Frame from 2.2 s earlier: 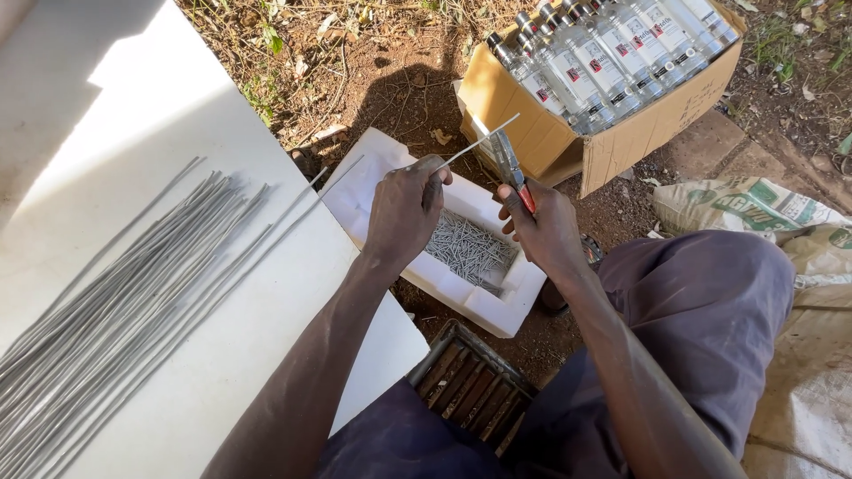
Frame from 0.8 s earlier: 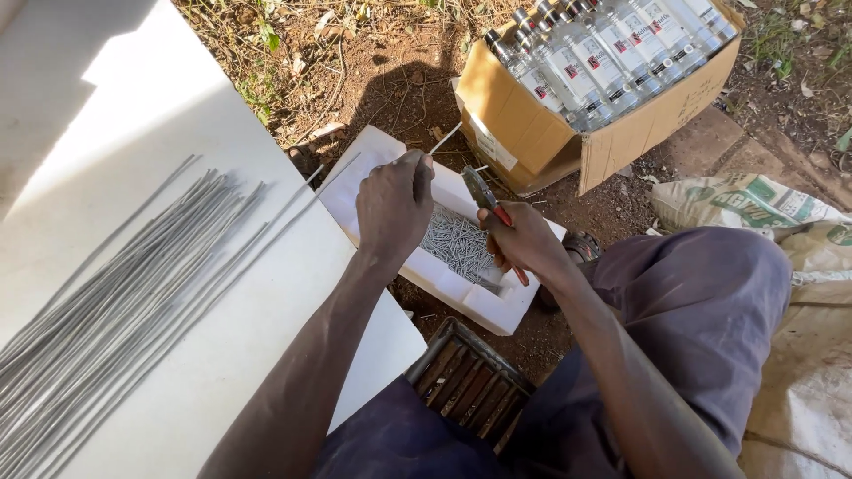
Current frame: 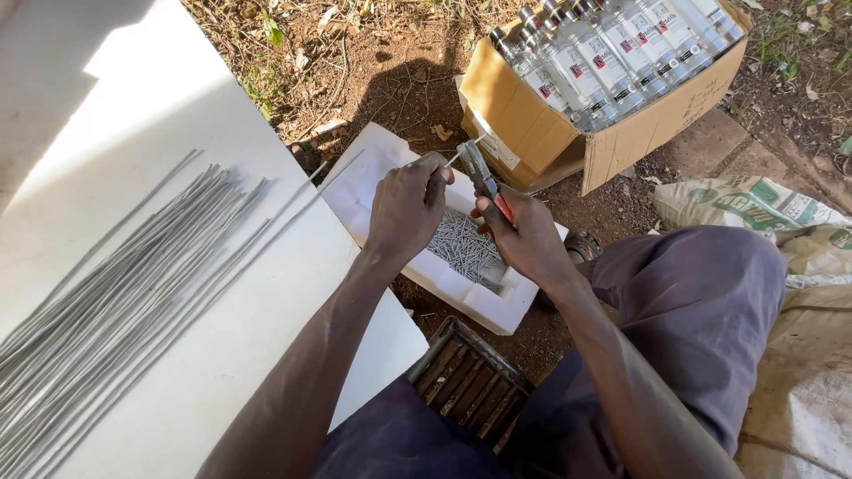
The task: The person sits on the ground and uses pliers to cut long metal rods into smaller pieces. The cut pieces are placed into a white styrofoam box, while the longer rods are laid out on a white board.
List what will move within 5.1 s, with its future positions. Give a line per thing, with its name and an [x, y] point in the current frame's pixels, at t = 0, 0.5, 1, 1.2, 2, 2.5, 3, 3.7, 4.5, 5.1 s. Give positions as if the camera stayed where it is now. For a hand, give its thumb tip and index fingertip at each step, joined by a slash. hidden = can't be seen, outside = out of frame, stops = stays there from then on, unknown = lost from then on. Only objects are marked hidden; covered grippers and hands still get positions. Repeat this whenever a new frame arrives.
red-handled pliers: [491, 190] [485, 188] [490, 187] [491, 186] [488, 219] [490, 196] [489, 201] [496, 214] [509, 206] [509, 201]
short metal rod: [455, 157] [471, 168] [473, 169] [474, 166] [458, 159] [458, 158] [453, 165] [434, 174] hidden hidden
long metal rod: [214, 302] [214, 302] [214, 302] [214, 302] [214, 302] [214, 302] [214, 302] [214, 302] [214, 302] [248, 344]
left hand: [443, 173]/[453, 182] [453, 181]/[463, 180] [464, 184]/[469, 185] [461, 178]/[470, 178] [454, 159]/[460, 186] [431, 171]/[436, 198] [429, 172]/[430, 199] [434, 181]/[443, 174] [387, 160]/[375, 129] [419, 223]/[417, 189]
right hand: [479, 202]/[480, 217] [470, 199]/[478, 216] [474, 200]/[480, 217] [482, 195]/[483, 211] [489, 204]/[474, 235] [488, 205]/[502, 203] [483, 212]/[496, 215] [492, 200]/[475, 223] [507, 188]/[487, 207] [507, 189]/[487, 205]

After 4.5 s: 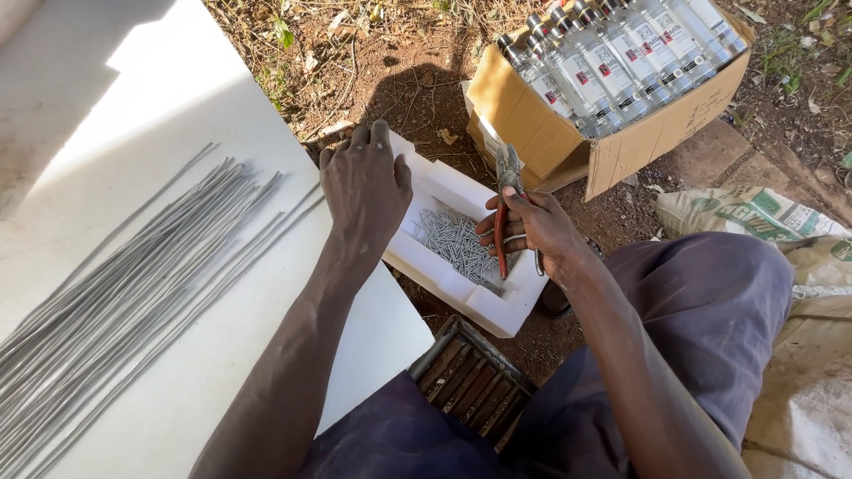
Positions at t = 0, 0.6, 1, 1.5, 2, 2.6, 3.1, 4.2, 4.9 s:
red-handled pliers: [511, 206] [512, 201] [498, 208] [475, 207] [477, 204] [478, 205] [488, 204] [493, 199] [498, 221]
long metal rod: [224, 295] [255, 337] [248, 332] [281, 308] [281, 313] [273, 320] [266, 315] [293, 304] [273, 314]
left hand: [392, 160]/[380, 129] [422, 222]/[421, 189] [433, 190]/[438, 184] [427, 199]/[438, 201] [435, 201]/[442, 219] [437, 207]/[440, 227] [426, 199]/[420, 220] [419, 197]/[421, 219] [415, 194]/[419, 200]
right hand: [510, 188]/[490, 207] [510, 189]/[489, 206] [488, 205]/[480, 218] [467, 215]/[464, 217] [465, 210]/[471, 219] [459, 216]/[467, 240] [476, 218]/[477, 240] [484, 211]/[501, 214] [490, 220]/[486, 233]

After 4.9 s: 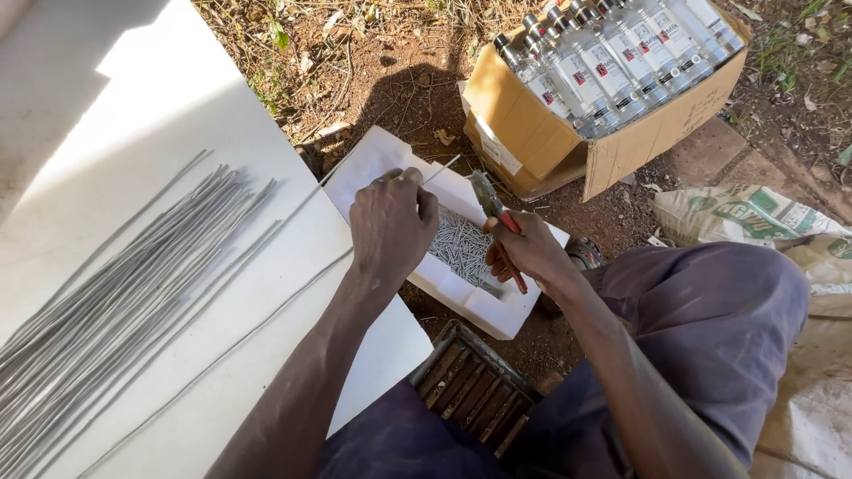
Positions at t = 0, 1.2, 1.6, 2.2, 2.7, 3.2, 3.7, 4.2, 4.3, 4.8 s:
red-handled pliers: [499, 222] [475, 200] [479, 200] [476, 203] [476, 227] [490, 229] [476, 212] [467, 205] stops
long metal rod: [272, 317] [269, 312] [268, 314] [271, 317] [262, 324] [263, 325] [271, 300] [276, 298] [277, 296] [281, 289]
left hand: [416, 195]/[420, 201] [433, 194]/[433, 213] [435, 197]/[433, 223] [429, 188]/[431, 212] [434, 178]/[433, 207] [419, 192]/[428, 188] [424, 193]/[429, 188] [433, 193]/[432, 201] stops
right hand: [491, 221]/[487, 234] [468, 211]/[464, 221] [471, 207]/[470, 237] [464, 206]/[460, 237] [478, 209]/[461, 247] [480, 223]/[482, 251] [465, 224]/[472, 250] [457, 216]/[465, 225] [461, 214]/[469, 224] [456, 218]/[461, 235]

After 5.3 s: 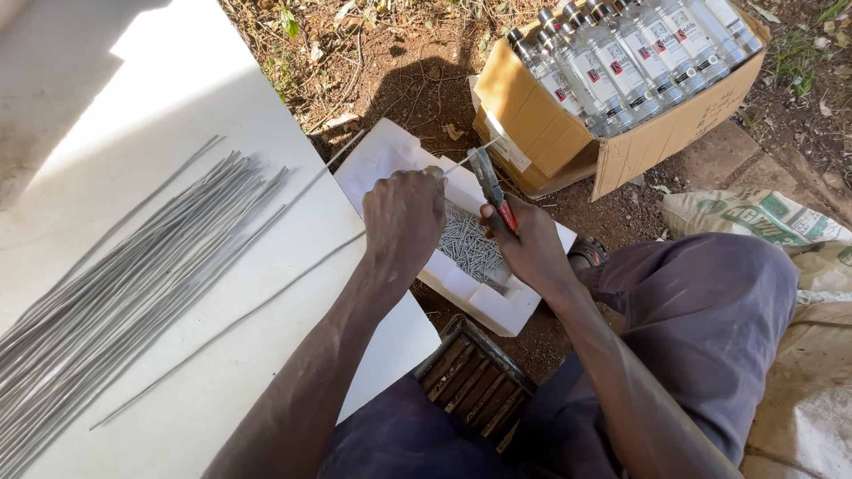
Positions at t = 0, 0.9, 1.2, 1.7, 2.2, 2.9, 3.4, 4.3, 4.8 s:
red-handled pliers: [497, 197] [486, 223] [482, 226] [477, 204] [477, 197] [477, 195] [482, 225] [481, 221] [475, 205]
long metal rod: [296, 281] [272, 301] [289, 296] [305, 272] [309, 269] [308, 274] [303, 279] [310, 274] [326, 259]
right hand: [485, 209]/[487, 217] [478, 214]/[467, 242] [474, 221]/[461, 236] [470, 216]/[469, 224] [470, 205]/[469, 236] [467, 206]/[462, 231] [484, 204]/[467, 240] [468, 220]/[460, 245] [466, 217]/[466, 220]

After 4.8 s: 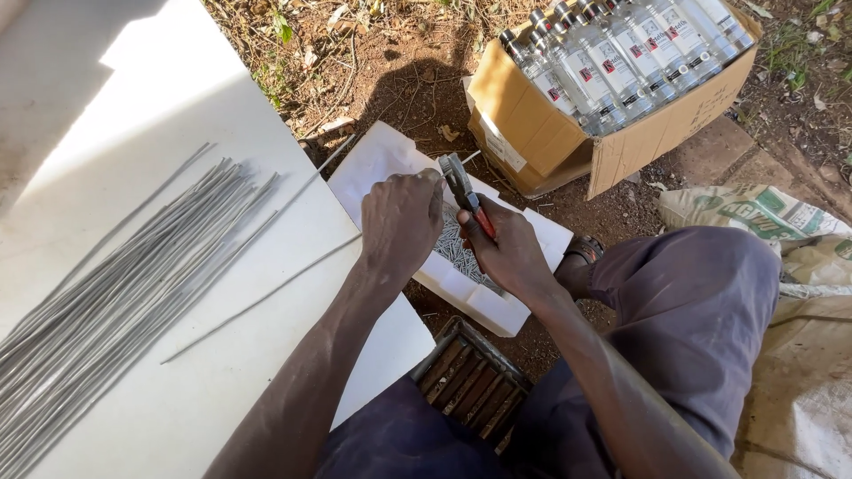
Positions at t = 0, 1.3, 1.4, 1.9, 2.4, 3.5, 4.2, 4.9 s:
red-handled pliers: [471, 204] [472, 201] [481, 202] [473, 231] [479, 220] [464, 201] [467, 196] [484, 205]
long metal rod: [322, 259] [326, 258] [325, 258] [312, 265] [314, 263] [350, 247] [355, 241] [355, 240]
left hand: [436, 182]/[432, 199] [435, 180]/[433, 196] [434, 179]/[431, 195] [433, 176]/[431, 196] [420, 192]/[422, 205] [432, 188]/[429, 209] [446, 188]/[441, 203] [428, 188]/[435, 188]
right hand: [462, 216]/[462, 219] [461, 203]/[455, 230] [469, 208]/[465, 230] [465, 213]/[458, 250] [468, 214]/[466, 247] [458, 214]/[456, 220] [459, 219]/[459, 234] [472, 217]/[484, 240]

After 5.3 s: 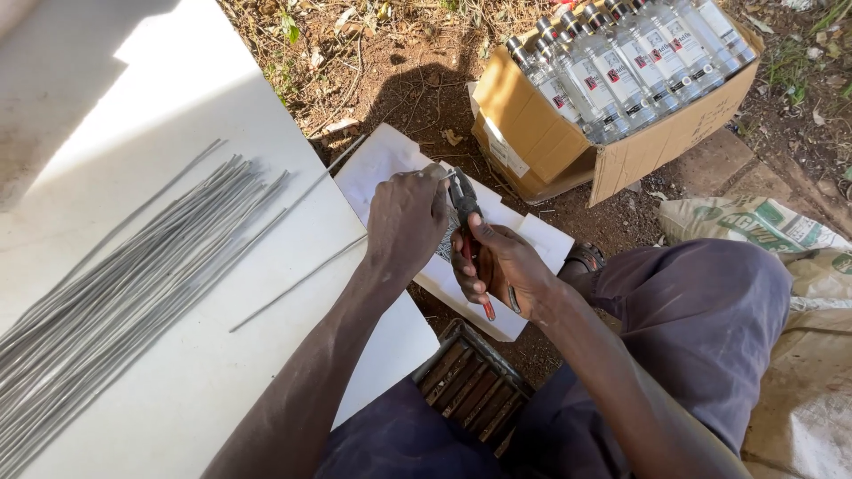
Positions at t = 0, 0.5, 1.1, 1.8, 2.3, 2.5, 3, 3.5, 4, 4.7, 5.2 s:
red-handled pliers: [474, 234] [469, 236] [477, 243] [487, 215] [479, 203] [478, 203] [478, 203] [479, 203] [479, 199] [491, 205] [477, 229]
long metal rod: [346, 250] [342, 256] [349, 246] [377, 223] [385, 224] [388, 224] [389, 226] [389, 226] [391, 224] [383, 225] [371, 233]
left hand: [436, 185]/[442, 189] [431, 188]/[434, 210] [434, 192]/[434, 208] [429, 184]/[438, 182] [444, 185]/[445, 195] [445, 194]/[447, 203] [445, 193]/[450, 207] [442, 197]/[455, 191] [447, 193]/[454, 198] [440, 182]/[437, 206] [441, 177]/[436, 206]
right hand: [475, 212]/[457, 246] [468, 214]/[454, 248] [468, 227]/[452, 252] [479, 228]/[480, 224] [472, 216]/[472, 226] [469, 217]/[466, 220] [470, 210]/[475, 226] [469, 212]/[464, 227] [466, 205]/[473, 233] [487, 220]/[481, 213] [481, 215]/[455, 238]

